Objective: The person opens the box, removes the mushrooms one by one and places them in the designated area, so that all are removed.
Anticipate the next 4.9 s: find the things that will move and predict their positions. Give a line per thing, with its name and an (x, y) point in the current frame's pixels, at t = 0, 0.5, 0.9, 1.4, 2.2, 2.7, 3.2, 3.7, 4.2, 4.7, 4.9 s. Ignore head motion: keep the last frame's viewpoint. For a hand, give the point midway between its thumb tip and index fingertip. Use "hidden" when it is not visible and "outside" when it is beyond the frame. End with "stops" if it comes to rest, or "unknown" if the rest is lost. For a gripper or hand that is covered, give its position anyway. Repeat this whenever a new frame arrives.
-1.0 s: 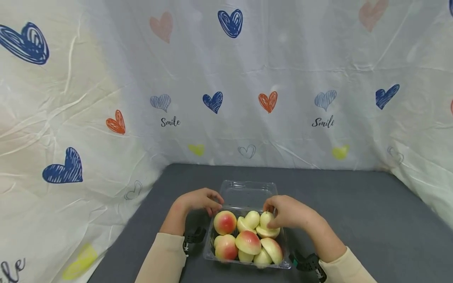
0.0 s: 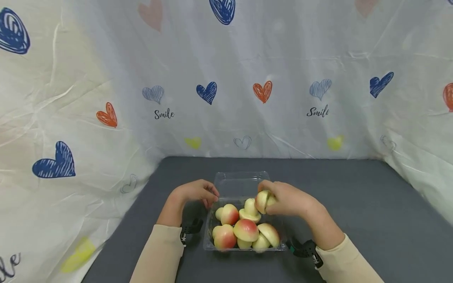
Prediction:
yellow toy mushroom with red cap: (265, 202) (267, 204) (276, 198) (286, 195) (288, 199) (290, 199) stops
right hand: (262, 203) (264, 202) (269, 195) (284, 192) (284, 196) (284, 195) (281, 184) (265, 196) (264, 225) (265, 237) (267, 237)

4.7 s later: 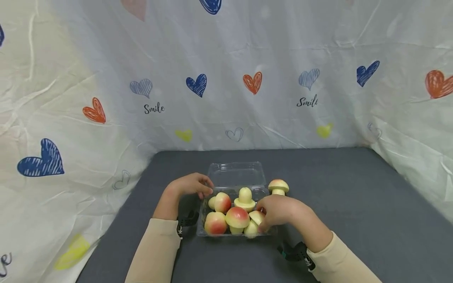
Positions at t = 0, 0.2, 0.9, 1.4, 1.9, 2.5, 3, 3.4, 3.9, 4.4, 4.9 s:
yellow toy mushroom with red cap: (256, 223) (256, 222) (259, 207) (268, 199) (279, 191) (294, 187) (298, 189) stops
right hand: (257, 226) (259, 225) (262, 205) (267, 196) (279, 188) (290, 183) (295, 183) (294, 185) (295, 183) (286, 175) (264, 183)

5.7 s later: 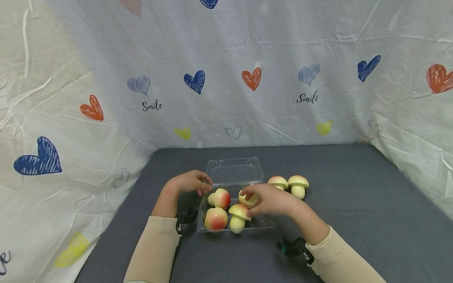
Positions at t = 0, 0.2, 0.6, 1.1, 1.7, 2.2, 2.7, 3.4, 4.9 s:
yellow toy mushroom with red cap: (239, 217) (236, 217) (235, 217) (237, 213) (252, 198) (270, 189) (287, 181) (310, 175) (318, 186)
right hand: (242, 206) (237, 210) (233, 217) (235, 212) (249, 197) (266, 186) (283, 177) (306, 170) (316, 181)

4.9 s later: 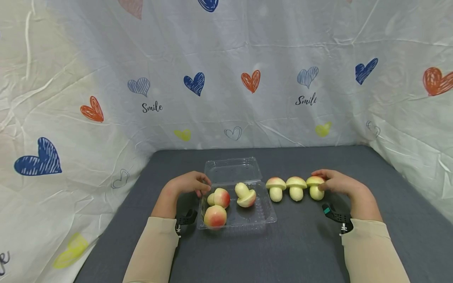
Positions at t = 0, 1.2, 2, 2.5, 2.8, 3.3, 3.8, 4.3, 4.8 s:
yellow toy mushroom with red cap: (245, 196) (245, 196) (245, 196) (242, 197) (243, 196) (242, 201) (244, 204) (246, 203) (254, 196)
right hand: (315, 182) (286, 168) (251, 189) (241, 196) (241, 198) (241, 201) (244, 198) (246, 200) (253, 193)

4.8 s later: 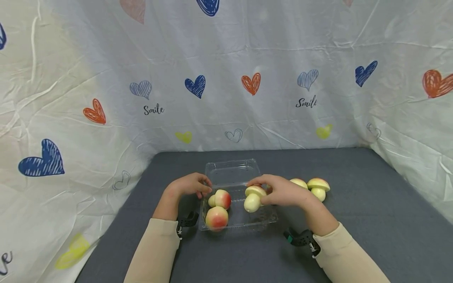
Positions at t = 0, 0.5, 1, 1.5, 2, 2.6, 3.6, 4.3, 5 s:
yellow toy mushroom with red cap: (254, 197) (266, 198) (281, 199) (287, 208) (281, 213) (280, 211) (284, 210) stops
right hand: (254, 194) (265, 195) (276, 196) (285, 205) (280, 209) (279, 207) (274, 185) (242, 195) (217, 217)

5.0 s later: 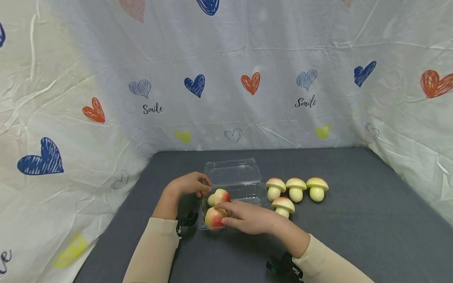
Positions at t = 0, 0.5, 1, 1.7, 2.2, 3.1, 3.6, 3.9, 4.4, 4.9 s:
yellow toy mushroom with red cap: (215, 218) (216, 220) (220, 220) (215, 217) (217, 222) (229, 218) (235, 217) (235, 217) (238, 211) (242, 206)
right hand: (216, 216) (214, 218) (221, 220) (220, 214) (214, 219) (225, 217) (232, 212) (233, 212) (236, 207) (241, 204)

